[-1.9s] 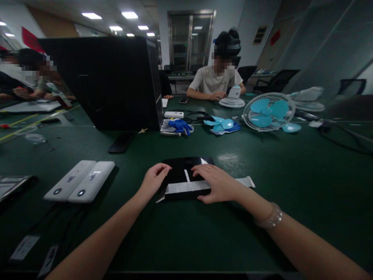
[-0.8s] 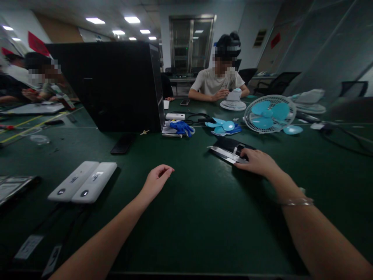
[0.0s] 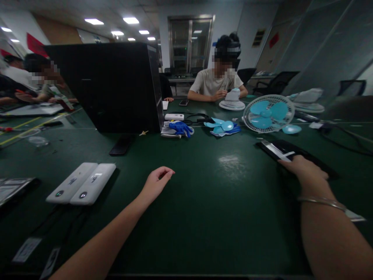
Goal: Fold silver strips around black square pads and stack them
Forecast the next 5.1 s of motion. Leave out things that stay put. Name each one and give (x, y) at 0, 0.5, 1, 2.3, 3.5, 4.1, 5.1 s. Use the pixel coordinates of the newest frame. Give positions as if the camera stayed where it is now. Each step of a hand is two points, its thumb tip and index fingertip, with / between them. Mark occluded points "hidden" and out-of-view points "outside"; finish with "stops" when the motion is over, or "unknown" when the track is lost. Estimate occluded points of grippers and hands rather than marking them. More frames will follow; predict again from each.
black square pad: (296, 158) (310, 161) (314, 161) (308, 161) (189, 178) stops
silver ribbon strip: (290, 164) (298, 162) (297, 164) (223, 199) (220, 207) (202, 187) (207, 188)
left hand: (172, 172)/(174, 173) (172, 172)/(174, 174) (172, 173)/(174, 174) (184, 191)/(187, 194) (182, 198)/(179, 201) (178, 179)/(176, 188) (179, 186)/(181, 183)
right hand: (279, 157)/(294, 159) (289, 160)/(302, 162) (288, 161)/(296, 158) (284, 156)/(298, 154) (200, 190)/(190, 174) (206, 190)/(192, 186) (208, 191)/(194, 187)

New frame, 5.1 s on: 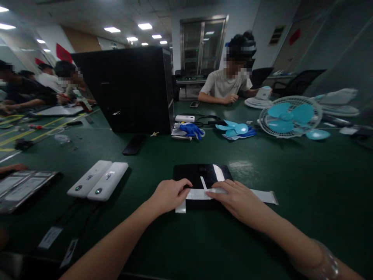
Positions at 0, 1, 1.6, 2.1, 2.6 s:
left hand: (190, 190)/(192, 186) (191, 191)/(183, 189) (177, 177)/(177, 183) (172, 177)/(176, 184) (172, 181)/(175, 181)
right hand: (221, 198)/(206, 192) (214, 212)/(203, 195) (212, 215)/(205, 205) (214, 210)/(205, 181) (212, 209)/(201, 179)

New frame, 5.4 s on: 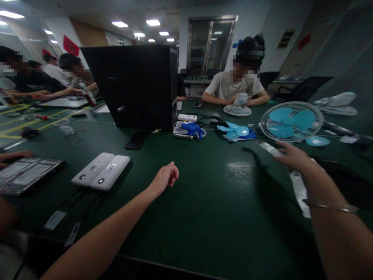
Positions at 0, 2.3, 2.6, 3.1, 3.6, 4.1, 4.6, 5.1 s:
black square pad: (345, 179) (307, 167) (251, 160) (204, 177) (198, 183) (197, 180) stops
silver ribbon strip: (293, 171) (230, 200) (230, 210) (225, 223) (219, 229) (205, 194) stops
left hand: (175, 165)/(178, 177) (191, 195)/(190, 197) (189, 208)/(186, 206) (181, 211)/(179, 210) (176, 211)/(179, 212) (185, 191)/(181, 190) stops
right hand: (265, 154)/(267, 140) (290, 161)/(310, 158) (243, 165)/(248, 149) (211, 201)/(198, 169) (210, 203)/(197, 178) (210, 197)/(195, 186) (212, 199)/(197, 192) (211, 198)/(199, 192)

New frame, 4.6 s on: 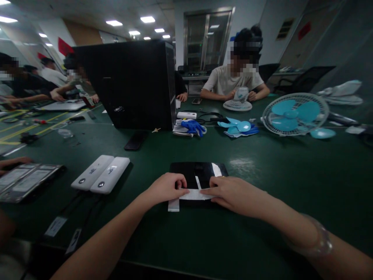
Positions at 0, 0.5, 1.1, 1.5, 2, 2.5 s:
right hand: (215, 199)/(200, 192) (215, 197)/(202, 192) (213, 197)/(198, 192) (213, 204)/(200, 195) (215, 203)/(200, 196) (214, 203)/(206, 198)

